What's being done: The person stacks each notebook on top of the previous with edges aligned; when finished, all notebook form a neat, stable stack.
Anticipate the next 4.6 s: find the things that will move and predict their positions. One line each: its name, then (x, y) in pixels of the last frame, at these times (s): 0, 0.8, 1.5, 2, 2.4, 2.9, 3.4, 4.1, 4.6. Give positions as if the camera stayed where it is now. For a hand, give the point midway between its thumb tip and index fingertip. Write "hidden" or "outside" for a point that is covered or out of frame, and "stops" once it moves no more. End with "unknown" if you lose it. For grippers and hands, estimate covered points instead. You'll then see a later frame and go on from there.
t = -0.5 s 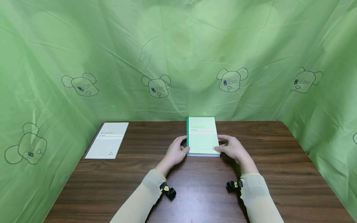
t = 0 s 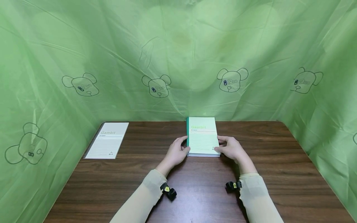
white notebook with gray spine: (108, 140) (108, 140) (108, 140) (108, 140) (110, 140) (114, 141) (124, 140) (126, 143) (127, 140)
left hand: (188, 142) (186, 141) (137, 134) (96, 138) (93, 144) (100, 148) (112, 151) (113, 149) (114, 144)
right hand: (216, 144) (216, 136) (173, 139) (145, 144) (134, 150) (132, 151) (135, 150) (138, 150) (138, 148)

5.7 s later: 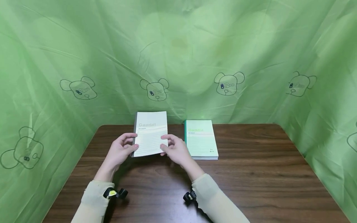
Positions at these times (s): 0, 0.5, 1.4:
white notebook with gray spine: (151, 133) (172, 126) (198, 132)
left hand: (136, 141) (158, 134) (186, 138)
right hand: (159, 142) (181, 137) (209, 142)

